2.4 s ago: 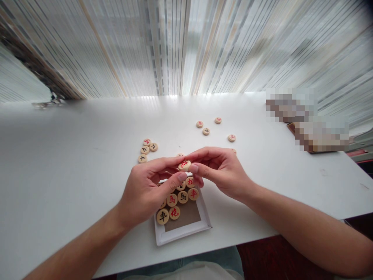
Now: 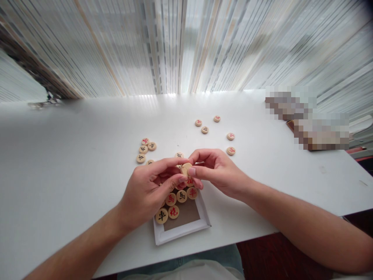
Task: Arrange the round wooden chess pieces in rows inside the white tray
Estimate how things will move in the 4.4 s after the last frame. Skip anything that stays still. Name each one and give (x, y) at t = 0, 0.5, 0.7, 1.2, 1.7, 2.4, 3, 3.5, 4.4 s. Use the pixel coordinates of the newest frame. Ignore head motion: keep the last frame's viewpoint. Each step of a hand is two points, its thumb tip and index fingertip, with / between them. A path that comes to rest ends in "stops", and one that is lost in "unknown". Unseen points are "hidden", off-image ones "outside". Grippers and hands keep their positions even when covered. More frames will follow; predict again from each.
round wooden chess piece with red cannon character: (186, 169) (187, 171) (187, 172) (186, 168) (182, 163) (180, 167) (184, 177) (183, 178) (174, 215)
left hand: (188, 175)/(193, 164) (186, 176)/(195, 167) (183, 176)/(195, 170) (184, 175)/(192, 161) (182, 166)/(187, 158) (187, 171)/(195, 162) (187, 173)/(194, 162) (185, 169)/(191, 160) (172, 158)/(177, 158)
right hand: (183, 179)/(189, 172) (182, 180)/(189, 174) (180, 182)/(189, 175) (182, 174)/(184, 170) (183, 177)/(184, 162) (184, 176)/(176, 162) (182, 184)/(180, 176) (185, 183)/(179, 176) (175, 221)/(176, 218)

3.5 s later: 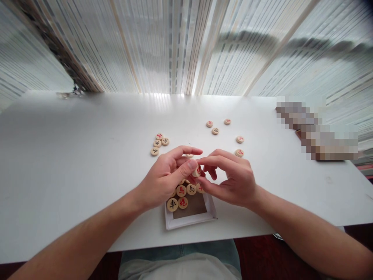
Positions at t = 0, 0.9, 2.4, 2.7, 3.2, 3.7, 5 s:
round wooden chess piece with red cannon character: (196, 170) (183, 205) stops
left hand: (202, 161)/(204, 155) (188, 151)/(192, 152) (158, 135)/(160, 133) (159, 136)/(160, 134) (165, 143)/(169, 140) (166, 143)/(169, 140) (167, 144)/(167, 142)
right hand: (198, 175)/(194, 168) (185, 209)/(186, 207) (207, 142)/(206, 151) (206, 143)/(205, 152) (205, 144)/(205, 153) (203, 146)/(204, 156) (202, 148)/(202, 157)

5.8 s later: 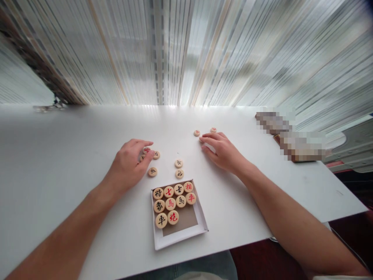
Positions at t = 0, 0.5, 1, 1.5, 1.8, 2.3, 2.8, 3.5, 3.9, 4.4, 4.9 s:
round wooden chess piece with black cannon character: (202, 140) (201, 152) (191, 160) (182, 172) (181, 173) (182, 177) (184, 177) (183, 171) (184, 172) (188, 179) (188, 176)
left hand: (152, 150)/(153, 146) (146, 141)/(151, 142) (164, 155)/(164, 153) (186, 178)/(188, 175) (184, 175)/(187, 176) (185, 177)/(189, 182) (186, 179)/(189, 181) (187, 176)/(186, 168) (190, 184)/(188, 169) (189, 187)/(192, 177) (186, 184)/(188, 173)
right hand: (203, 147)/(198, 143) (200, 154)/(201, 153) (188, 164)/(192, 158) (184, 183)/(183, 171) (184, 183)/(183, 173) (183, 184)/(184, 177) (182, 182)/(184, 176) (186, 176)/(182, 165) (184, 186)/(182, 168) (183, 186)/(187, 180) (185, 192)/(185, 175)

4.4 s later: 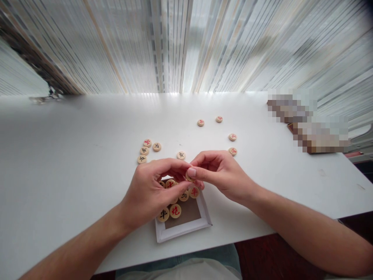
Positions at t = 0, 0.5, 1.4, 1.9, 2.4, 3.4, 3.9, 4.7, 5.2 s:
round wooden chess piece with black cannon character: (191, 175) (189, 171) (191, 175) (190, 173) (189, 169) (187, 164) stops
left hand: (192, 182)/(195, 171) (189, 178)/(191, 167) (191, 182)/(193, 171) (190, 180)/(190, 171) (191, 179)/(189, 166) (186, 171)/(186, 162) (186, 170)/(185, 162) (186, 172)/(186, 161) (188, 171)/(188, 157)
right hand: (185, 181)/(190, 174) (187, 188)/(187, 169) (187, 178)/(186, 172) (191, 191)/(186, 171) (192, 174)/(184, 165) (188, 174)/(187, 160) (189, 177)/(189, 161) (190, 175)/(190, 158) (189, 172)/(184, 157)

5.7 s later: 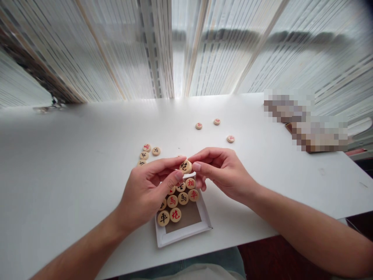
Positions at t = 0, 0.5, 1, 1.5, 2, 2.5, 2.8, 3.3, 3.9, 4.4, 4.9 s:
round wooden chess piece with black cannon character: (185, 166) (186, 171) (187, 169) (187, 169) (188, 174) (187, 172) (186, 170) (186, 170) (190, 176) stops
left hand: (188, 173)/(188, 160) (186, 172)/(195, 161) (185, 171)/(188, 159) (185, 173)/(189, 166) (188, 173)/(190, 175) (188, 173)/(187, 162) (187, 170)/(187, 164) (191, 179)/(188, 163) (189, 182)/(193, 170) stops
right hand: (190, 172)/(187, 163) (187, 176)/(187, 168) (186, 185)/(188, 167) (185, 182)/(188, 168) (187, 182)/(190, 174) (188, 171)/(184, 165) (186, 175)/(181, 163) (187, 192)/(183, 161) (186, 190)/(190, 175) stops

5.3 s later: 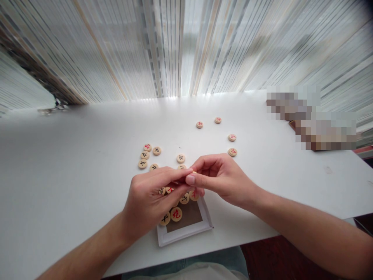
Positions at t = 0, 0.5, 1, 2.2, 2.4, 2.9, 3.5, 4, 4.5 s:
round wooden chess piece with black cannon character: (192, 176) (189, 174) (188, 174) (185, 173) (182, 171) (186, 178) (188, 203) (192, 218) (190, 216)
left hand: (191, 184)/(199, 174) (189, 181)/(192, 168) (188, 183)/(190, 169) (187, 174)/(182, 166) (193, 185)/(184, 166) (195, 178)/(189, 182) (176, 162)/(180, 173) stops
right hand: (183, 188)/(186, 181) (185, 185)/(182, 175) (185, 176)/(181, 177) (187, 182)/(180, 171) (190, 177)/(181, 173) (185, 183)/(179, 175) (194, 207)/(180, 212) (194, 223)/(197, 223) (190, 220)/(198, 223)

